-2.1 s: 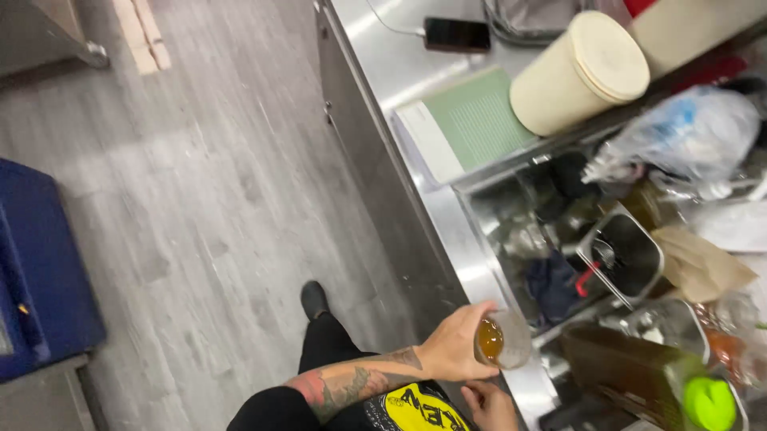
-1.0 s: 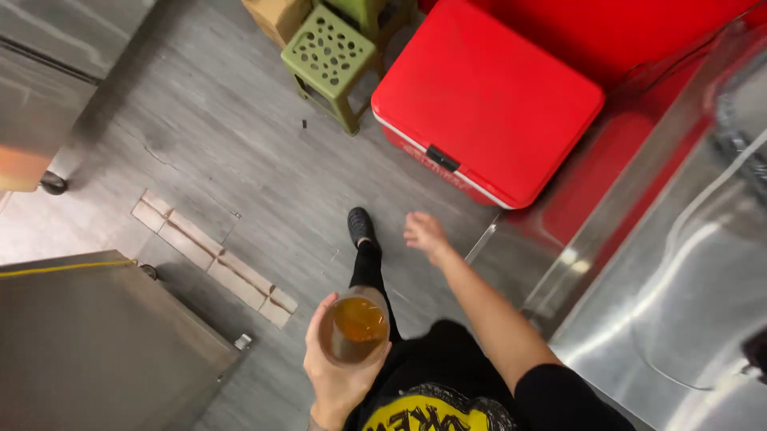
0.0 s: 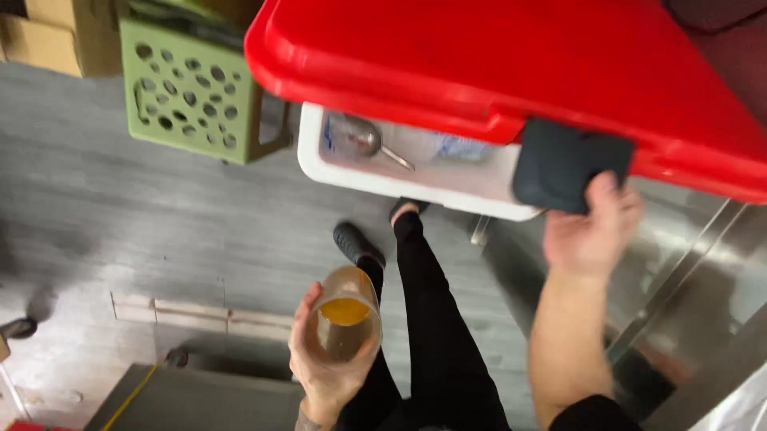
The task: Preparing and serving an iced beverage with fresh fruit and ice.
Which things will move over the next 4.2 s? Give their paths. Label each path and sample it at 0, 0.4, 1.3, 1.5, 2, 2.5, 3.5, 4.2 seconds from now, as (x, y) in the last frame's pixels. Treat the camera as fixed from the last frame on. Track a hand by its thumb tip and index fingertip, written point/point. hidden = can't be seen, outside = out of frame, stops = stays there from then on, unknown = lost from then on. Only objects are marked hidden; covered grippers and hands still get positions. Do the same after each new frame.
clear plastic shaker cup: (344, 316) (339, 218) (304, 202) (306, 197) (322, 189) (336, 182) (185, 118) (182, 125)
red cooler lid: (515, 78) outside stops
metal ice scoop: (363, 138) (363, 138) (382, 136) (391, 124) (375, 115) (402, 131) (435, 129) (439, 64)
open plastic ice bag with blue print: (342, 135) (342, 135) (342, 135) (342, 135) (342, 135) (342, 135) (342, 135) (373, 115)
left hand: (374, 332)/(305, 303) (369, 239)/(302, 201) (331, 223)/(272, 179) (334, 219)/(274, 177) (346, 211)/(295, 171) (360, 204)/(310, 162) (210, 115)/(145, 138) (385, 158)/(379, 135)
right hand: (610, 192)/(607, 202) (481, 85)/(476, 74) (412, 173)/(411, 151) (415, 168)/(421, 144) (397, 141)/(394, 133) (425, 157)/(423, 146) (438, 168)/(448, 177) (414, 129)/(424, 138)

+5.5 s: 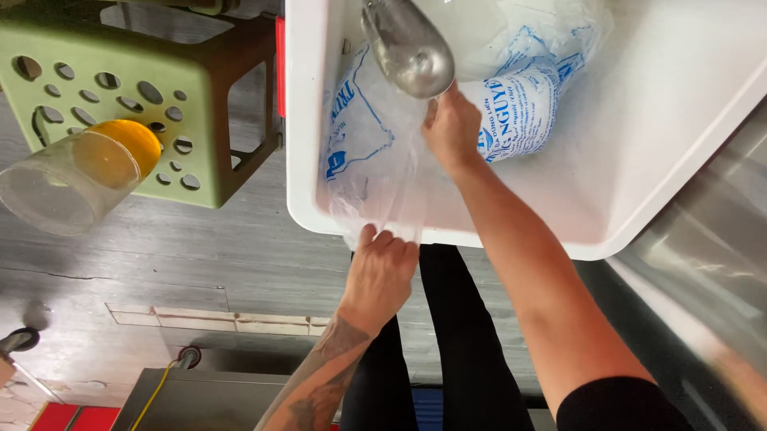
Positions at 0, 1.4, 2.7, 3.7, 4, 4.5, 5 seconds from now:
clear plastic shaker cup: (81, 175) (81, 175) (365, 201) (401, 188) (296, 232) (279, 243) (380, 195)
metal ice scoop: (409, 48) (381, 139) (530, 206) (563, 202) (394, 147) (400, 155) (511, 168)
open plastic ice bag with blue print: (374, 150) (379, 111) stops
left hand: (402, 263)/(407, 265) (189, 198)/(92, 224) (397, 218)/(314, 169) (425, 211)/(362, 164) (347, 247)/(229, 218) (336, 260)/(214, 238) (405, 211)/(331, 168)
right hand: (432, 102)/(439, 76) (395, 145)/(416, 146) (594, 218)/(607, 227) (621, 240)/(638, 224) (401, 152)/(413, 159) (415, 161)/(421, 162) (562, 178)/(576, 183)

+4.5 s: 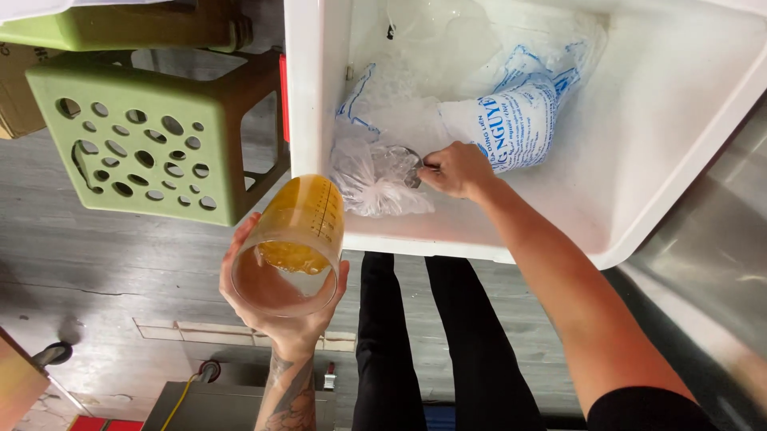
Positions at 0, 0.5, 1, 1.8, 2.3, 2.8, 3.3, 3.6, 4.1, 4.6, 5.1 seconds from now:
clear plastic shaker cup: (294, 245) (382, 200) (446, 181) (463, 181) (426, 182) (357, 206) (376, 405) outside outside outside outside
metal ice scoop: (407, 168) (510, 177) (541, 229) (556, 238) (570, 232) (477, 203) (413, 182) (413, 182) hidden hidden hidden
left hand: (346, 262)/(238, 241) (409, 218)/(340, 179) (456, 216)/(433, 161) (481, 206)/(441, 151) (457, 201)/(388, 150) (398, 219)/(311, 185) (426, 415)/(315, 403) outside outside outside outside
right hand: (422, 173)/(428, 173) (560, 185)/(575, 189) (617, 246)/(636, 251) (623, 263)/(639, 266) (631, 254)/(647, 249) (405, 184)/(412, 180) unknown

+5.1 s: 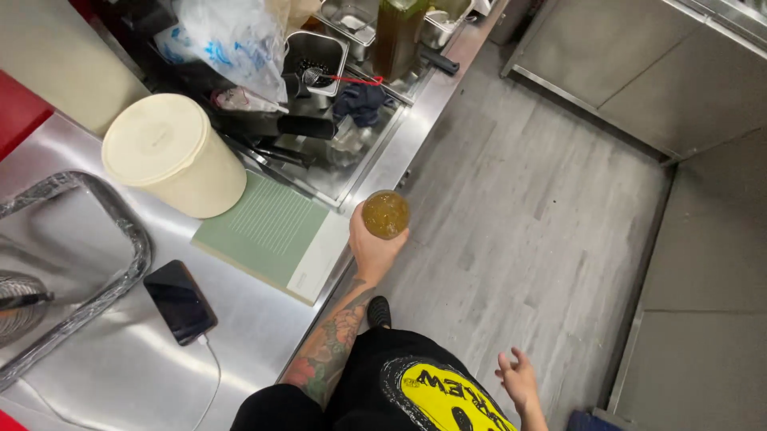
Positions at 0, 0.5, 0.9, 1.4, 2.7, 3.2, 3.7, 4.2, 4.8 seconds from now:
clear plastic shaker cup: (385, 215) (384, 183) (382, 200) (383, 185) (387, 182) (387, 159) (386, 166) (394, 161) (400, 186)
clear domed shaker strainer lid: (345, 146) (345, 146) (345, 146) (343, 140) (383, 162) (403, 137) (385, 156) (392, 154) (396, 175)
small clear shaker cap: hidden hidden hidden hidden hidden (385, 160) (369, 174) (392, 143) (400, 171)
left hand: (407, 233)/(368, 205) (404, 186)/(357, 176) (398, 193)/(364, 200) (413, 187)/(358, 195) (409, 181)/(355, 175) (403, 167)/(365, 153) (384, 172)/(356, 170) (406, 150)/(379, 132) (377, 203)/(395, 193)
right hand: (500, 358)/(512, 352) (390, 125)/(377, 95) (363, 116)/(357, 105) (341, 157)/(347, 117) (411, 154)/(367, 158) (420, 145)/(393, 119) (411, 163)/(367, 142) (410, 162)/(370, 140) (420, 161)/(400, 154)

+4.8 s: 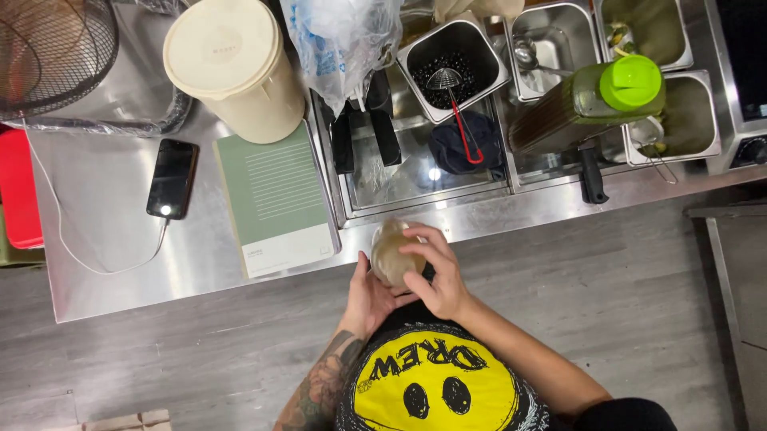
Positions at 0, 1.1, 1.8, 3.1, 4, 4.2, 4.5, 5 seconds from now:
clear plastic shaker cup: (395, 260) (421, 119) (419, 167) (437, 174) (433, 109) (423, 110) (420, 95) (427, 95)
clear domed shaker strainer lid: (397, 251) (440, 201) (423, 279) (440, 279) (447, 219) (438, 211) (457, 194) (445, 217)
small clear shaker cap: (401, 253) (456, 253) (432, 344) (445, 334) (460, 282) (451, 263) (476, 250) (458, 279)
left hand: (363, 253)/(395, 255) (393, 139)/(414, 95) (367, 153)/(437, 108) (391, 172)/(419, 82) (389, 119)/(424, 69) (384, 119)/(409, 74) (383, 96)/(379, 32) (390, 118)/(385, 33)
right hand: (406, 277)/(403, 248) (478, 285)/(474, 172) (424, 331)/(441, 307) (413, 270)/(445, 257) (483, 325)/(501, 221) (468, 295)/(477, 208) (501, 278)/(511, 169) (485, 314)/(503, 220)

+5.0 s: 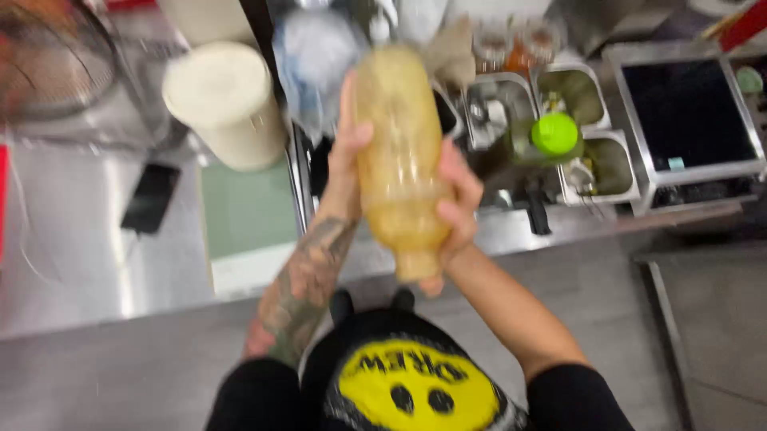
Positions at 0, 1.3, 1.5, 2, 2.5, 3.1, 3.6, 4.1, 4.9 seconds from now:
clear plastic shaker cup: (397, 120) (415, 106) (390, 157) (359, 235) (354, 180) (362, 257) stops
clear domed shaker strainer lid: (410, 220) (394, 227) (427, 203) (366, 313) (376, 232) (364, 255) (367, 253) (363, 249) (359, 246)
small clear shaker cap: (418, 265) (392, 276) (452, 236) (369, 340) (391, 262) (369, 257) (381, 254) (402, 211) (401, 204)
left hand: (367, 131)/(366, 75) (359, 142)/(369, 14) (366, 144)/(372, 129) (331, 247)/(331, 169) (332, 178)/(344, 163) (334, 257)/(361, 268) (381, 272)/(345, 230) (385, 273)/(342, 228) (376, 262)/(350, 230)
right hand: (438, 290)/(449, 206) (435, 251)/(472, 156) (470, 251)/(450, 169) (384, 347)/(386, 321) (386, 288)/(384, 216) (373, 251)/(370, 224) (358, 262)/(377, 234) (394, 219)/(410, 196) (345, 265)/(352, 230)

